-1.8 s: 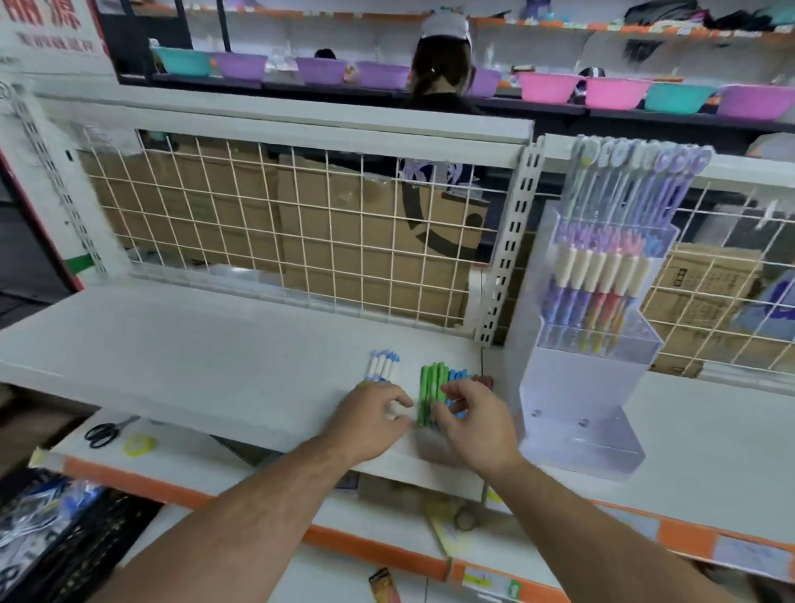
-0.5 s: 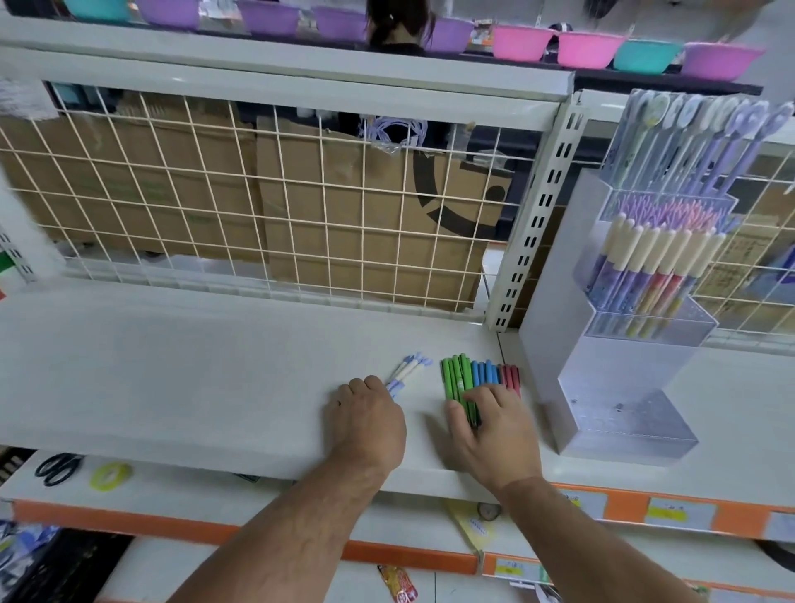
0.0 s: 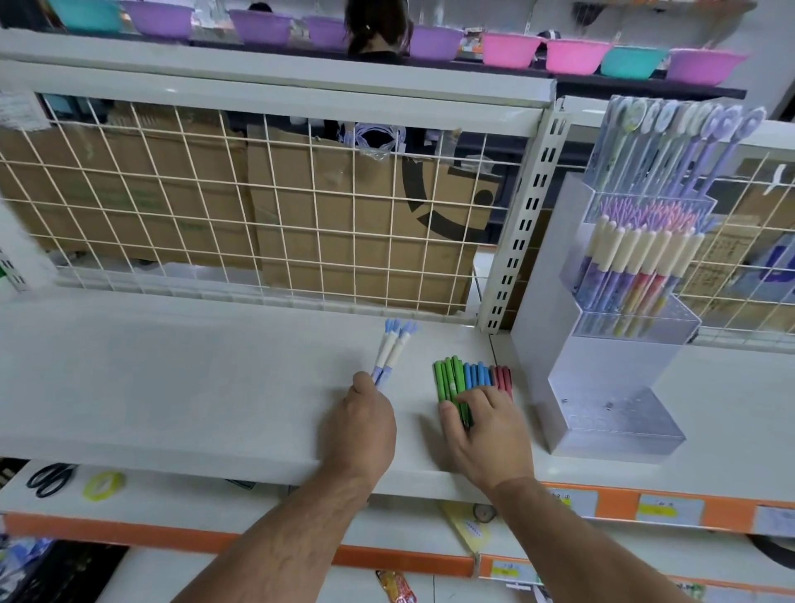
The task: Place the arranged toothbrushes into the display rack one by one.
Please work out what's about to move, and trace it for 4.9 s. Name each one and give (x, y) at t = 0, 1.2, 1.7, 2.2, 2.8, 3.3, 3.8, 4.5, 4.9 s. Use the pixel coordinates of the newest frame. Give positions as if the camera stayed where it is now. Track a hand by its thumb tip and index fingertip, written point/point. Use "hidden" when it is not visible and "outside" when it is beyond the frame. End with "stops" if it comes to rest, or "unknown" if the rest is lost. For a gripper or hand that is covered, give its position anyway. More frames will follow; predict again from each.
cream and pale blue antler-topped pen: (399, 347) (612, 347) (693, 336) (752, 246) (699, 259) stops
cream and pale blue antler-topped pen: (386, 349) (578, 347) (652, 344) (627, 337) (627, 335) (628, 336) (643, 334) (747, 260) (712, 262)
cream and bright blue antler-topped pen: hidden hidden hidden (629, 333) (637, 336) (640, 336) (646, 326) (642, 339) (641, 338)
cream and bright blue antler-topped pen: (393, 357) (584, 348) (657, 343) (633, 342) stops
left hand: (371, 393)/(371, 391) (571, 392)/(585, 407) (655, 380)/(669, 386) (633, 366)/(642, 370) (633, 367)/(645, 367) (635, 367)/(649, 369) (641, 376)/(662, 374) (633, 370)/(650, 372) (632, 370)/(648, 372)
right hand: (448, 401)/(458, 408) (576, 368)/(589, 381) (682, 361)/(687, 364) (733, 254)/(741, 258) (687, 266)/(690, 271) (687, 275)/(687, 282) (632, 360)/(661, 365) (752, 259)/(756, 268) (726, 256)/(714, 262)

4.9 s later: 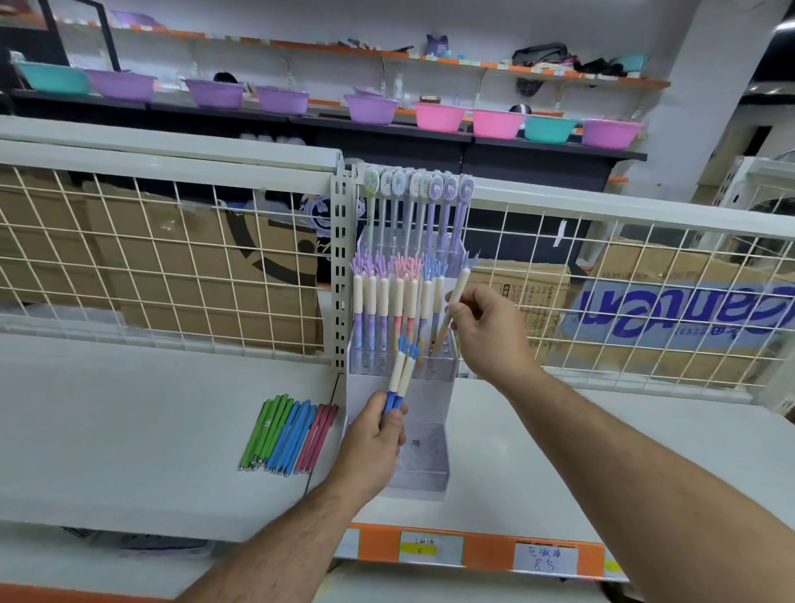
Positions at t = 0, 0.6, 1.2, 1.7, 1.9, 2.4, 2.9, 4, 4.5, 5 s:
cream and bright blue antler-topped pen: (406, 375) (407, 377) (407, 377) (416, 373) (418, 371) (482, 285) (458, 307) stops
cream and bright blue antler-topped pen: (396, 374) (397, 376) (397, 376) (404, 379) (404, 378) (403, 377) (405, 375) (412, 374) (474, 305) (461, 307)
left hand: (395, 405)/(409, 408) (396, 405)/(411, 407) (398, 405)/(412, 407) (400, 409)/(416, 410) (401, 410)/(418, 409) (397, 411)/(412, 415) (399, 407)/(414, 412) (408, 411)/(422, 418) (415, 437)/(415, 424) (416, 450)/(412, 434)
right hand: (458, 300)/(450, 305) (429, 325)/(443, 326) (438, 325)/(441, 336) (410, 385)/(420, 387) (416, 384)/(422, 389) (478, 289)/(479, 290) (459, 301)/(459, 306) (410, 383)/(414, 392) (474, 304)/(476, 303) (461, 304)/(461, 310)

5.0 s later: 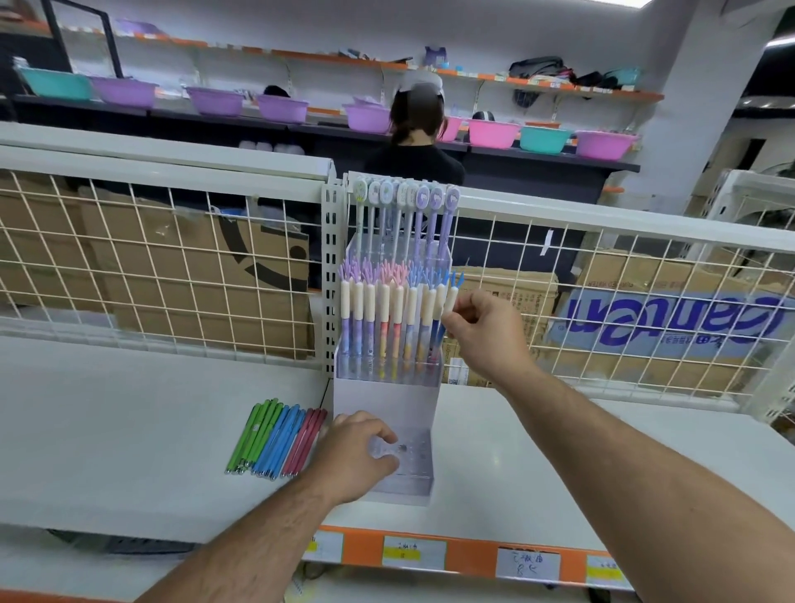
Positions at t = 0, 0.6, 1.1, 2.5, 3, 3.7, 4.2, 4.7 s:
green pen: hidden hidden hidden hidden (228, 426) (230, 413) (232, 403) (290, 408)
green pen: hidden hidden hidden hidden (229, 425) (225, 416) (222, 409) (284, 417)
green pen: hidden hidden hidden (234, 425) (221, 424) (226, 422) (209, 406) (270, 419)
left hand: (401, 454)/(398, 439) (401, 455)/(398, 438) (399, 457)/(398, 438) (235, 443)/(227, 429) (224, 448)/(210, 445) (211, 455)/(214, 445) (208, 428)/(207, 435) (271, 443)/(281, 442)
right hand: (447, 311)/(446, 316) (442, 330)/(441, 339) (430, 359)/(436, 349) (263, 454)/(264, 459) (253, 458)/(265, 462) (251, 457)/(264, 463) (255, 453)/(262, 462) (290, 416)/(290, 424)

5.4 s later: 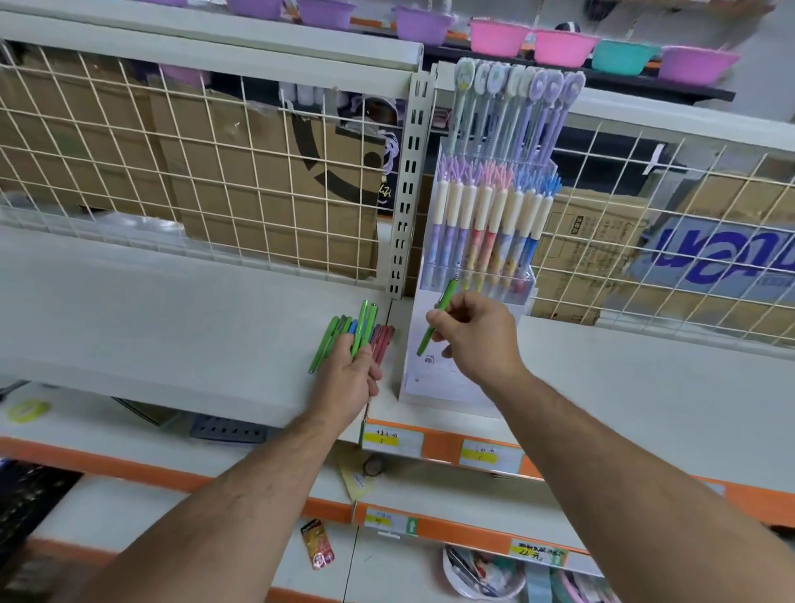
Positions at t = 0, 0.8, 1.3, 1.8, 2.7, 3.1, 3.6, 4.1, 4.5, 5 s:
green pen: (436, 317) (418, 320) (418, 329) (417, 328) (410, 317) stops
green pen: (369, 327) (367, 326) (366, 327) (366, 327) (378, 335) (395, 325) (425, 319) (420, 329) (416, 335) (415, 334)
green pen: (360, 328) (356, 329) (356, 328) (358, 328) (372, 335) (372, 333) (364, 351) stops
left hand: (364, 345)/(370, 354) (362, 348)/(364, 360) (362, 349)/(364, 358) (363, 350)/(364, 358) (362, 370)/(376, 370) (372, 358)/(372, 365) (363, 368)/(373, 368) (364, 367)/(371, 371) (366, 367)/(370, 373) (366, 368)/(374, 367)
right hand: (433, 312)/(441, 323) (417, 317)/(424, 328) (412, 328)/(426, 337) (410, 332)/(422, 338) (373, 344)/(381, 356) (385, 339)/(391, 347) (433, 312)/(437, 315) (426, 329)/(429, 332) (421, 331)/(424, 342) (422, 336)/(423, 354)

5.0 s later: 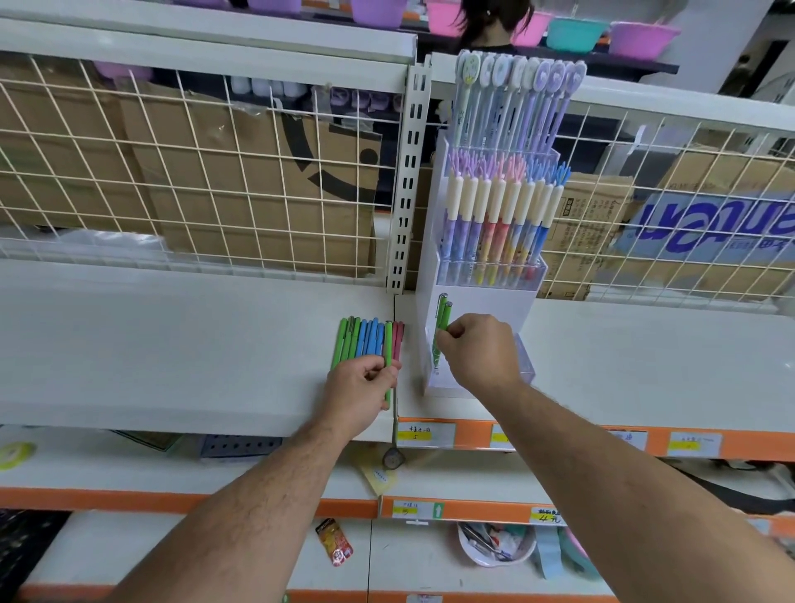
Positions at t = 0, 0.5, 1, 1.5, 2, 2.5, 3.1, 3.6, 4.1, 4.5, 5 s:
green pen: (388, 352) (389, 352) (391, 352) (390, 353) (393, 353) (416, 355) (461, 315) (443, 336) stops
left hand: (391, 368)/(398, 367) (391, 368)/(398, 367) (393, 370)/(400, 369) (394, 369)/(398, 369) (397, 370)/(402, 374) (417, 379)/(419, 388) (391, 404)/(393, 401) (391, 402)/(391, 399) (392, 403)/(392, 399) (392, 402)/(392, 399) (342, 361)/(337, 357)
right hand: (444, 331)/(447, 348) (439, 330)/(445, 338) (439, 329)/(447, 335) (442, 330)/(445, 340) (439, 339)/(449, 348) (414, 360)/(421, 367) (461, 301)/(469, 311) (442, 328)/(450, 336) (440, 335)/(447, 344) (438, 341)/(448, 343) (383, 385)/(388, 393)

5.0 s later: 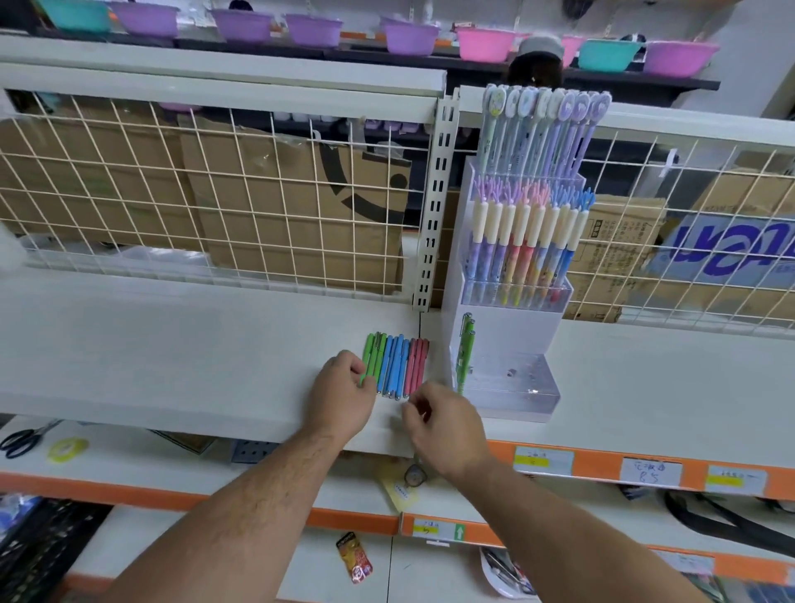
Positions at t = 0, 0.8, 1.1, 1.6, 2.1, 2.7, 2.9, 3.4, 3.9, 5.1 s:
green pen: (380, 357) (368, 354) (368, 351) (375, 338) (424, 351) (481, 372) (507, 353) (490, 331) (476, 344) (474, 344)
pair of green pens: (370, 354) (360, 351) (358, 349) (358, 338) (410, 356) (426, 354) (420, 356) stops
left hand: (368, 376)/(363, 371) (354, 368)/(344, 364) (352, 382)/(342, 368) (348, 359)/(352, 365) (408, 385)/(416, 385) (431, 378)/(435, 382) (427, 379)/(433, 375) (419, 379)/(423, 373) (418, 378)/(422, 375) (423, 379)/(427, 380)
right hand: (407, 400)/(411, 409) (398, 400)/(403, 412) (397, 400)/(404, 412) (397, 395)/(398, 405) (421, 365)/(423, 371) (480, 365)/(485, 373) (506, 345)/(511, 354) (492, 320)/(500, 324) (475, 339)/(483, 344) (476, 345)/(478, 345)

